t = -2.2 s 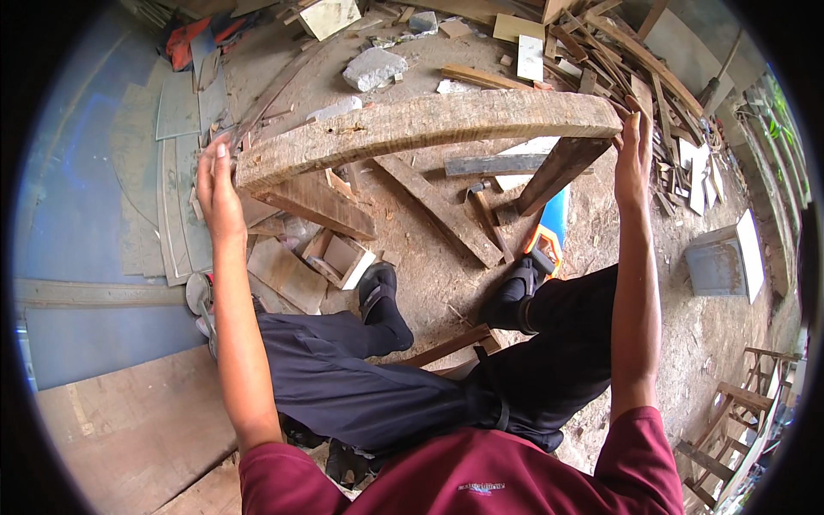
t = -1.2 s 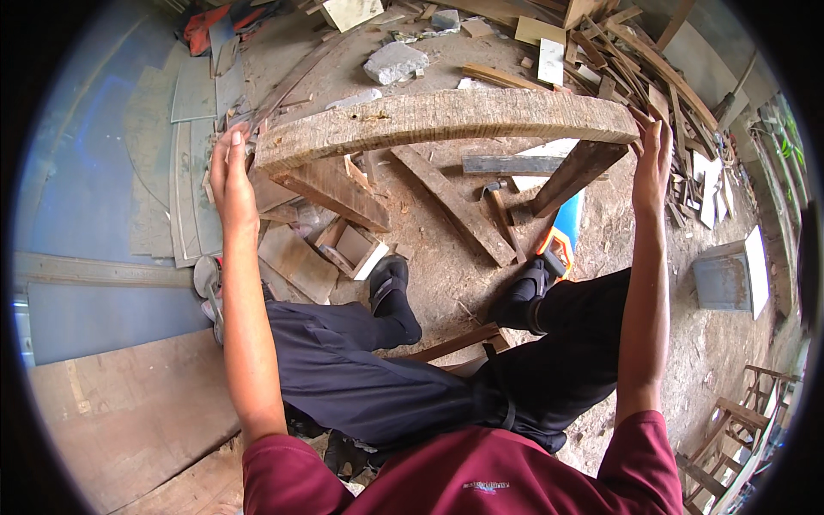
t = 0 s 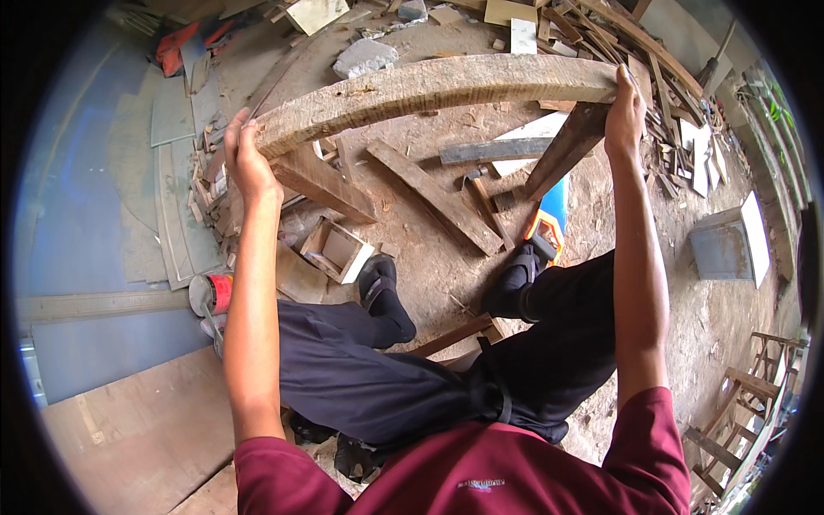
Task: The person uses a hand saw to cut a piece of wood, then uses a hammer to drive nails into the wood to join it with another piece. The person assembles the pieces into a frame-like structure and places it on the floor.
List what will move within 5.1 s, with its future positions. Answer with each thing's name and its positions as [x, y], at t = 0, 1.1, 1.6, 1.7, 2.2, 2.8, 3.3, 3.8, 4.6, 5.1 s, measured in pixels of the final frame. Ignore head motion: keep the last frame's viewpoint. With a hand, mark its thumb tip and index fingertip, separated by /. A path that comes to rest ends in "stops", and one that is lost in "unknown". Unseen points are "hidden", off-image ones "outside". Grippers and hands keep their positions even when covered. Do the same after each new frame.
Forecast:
long rough wooden beam: [435, 82] [440, 95] [429, 100] [426, 101] [386, 107] stops
crumpled black plastic bag: hidden hidden hidden hidden hidden [266, 462] [321, 407] [319, 408] [304, 439] [317, 428]
left hand: [250, 125]/[255, 113] [245, 129]/[245, 115] [229, 143]/[229, 126] [226, 144]/[226, 127] [206, 227]/[200, 214] [203, 440]/[203, 439] [325, 420]/[304, 441] [320, 433]/[314, 435] [286, 463]/[280, 465] [378, 463]/[378, 480]
right hand: [624, 72]/[613, 68] [635, 89]/[622, 74] [625, 94]/[633, 76] [627, 93]/[637, 76] [555, 128]/[573, 114] [164, 363]/[157, 341] [358, 403]/[337, 379] [334, 405]/[318, 389] [309, 386]/[306, 369] [375, 441]/[358, 418]

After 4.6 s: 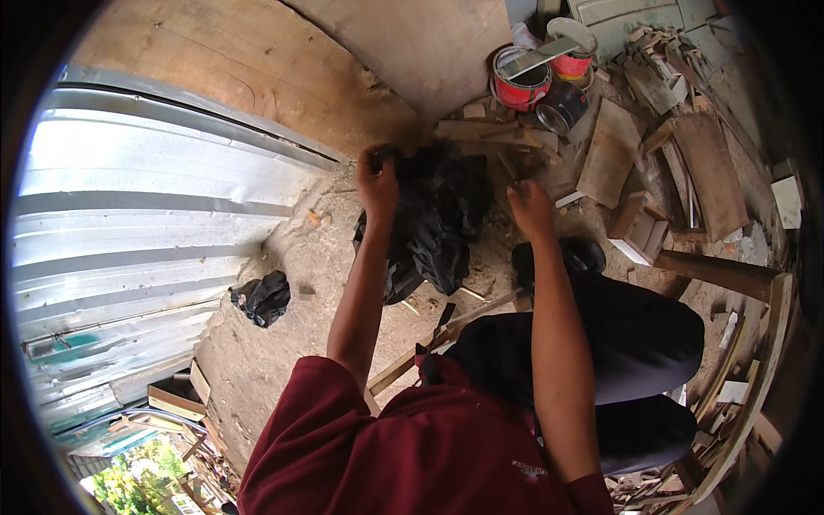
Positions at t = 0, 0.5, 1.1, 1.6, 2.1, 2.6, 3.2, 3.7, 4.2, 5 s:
black plastic bag of nails: [415, 257] [415, 257] [388, 240] [347, 257] [710, 299] [706, 294] [617, 308] [588, 285] [586, 289] [635, 323]
left hand: [392, 156]/[385, 147] [382, 252]/[353, 251] [349, 224]/[347, 227] [313, 209]/[315, 208] [750, 278]/[672, 14] [761, 270]/[758, 255] [625, 261]/[635, 233] [603, 283]/[618, 263] [604, 287]/[605, 267] [751, 284]/[752, 274]
right hand: [509, 188]/[523, 180] [439, 269]/[458, 240] [475, 205]/[493, 198] [466, 214]/[486, 201] [666, 253]/[665, 242] [675, 340]/[714, 320] [609, 346]/[630, 334] [595, 293]/[598, 289] [595, 301]/[597, 299] [770, 325]/[786, 321]

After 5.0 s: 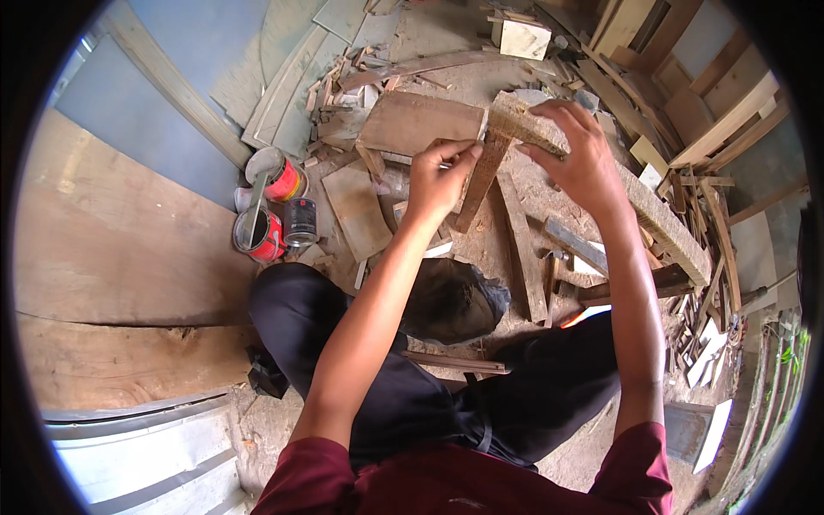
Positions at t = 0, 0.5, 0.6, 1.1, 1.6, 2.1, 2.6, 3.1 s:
small metal nail: [483, 126] [499, 141] [503, 138] [510, 130] hidden hidden hidden hidden
left hand: [482, 155]/[480, 147] [497, 152]/[494, 143] [501, 153]/[490, 136] [516, 151]/[505, 79] [518, 151]/[509, 92] [509, 149]/[493, 92] [515, 149]/[507, 96] [510, 150]/[504, 94]
right hand: [530, 143]/[539, 115] [511, 134]/[511, 119] [514, 133]/[513, 120] stops

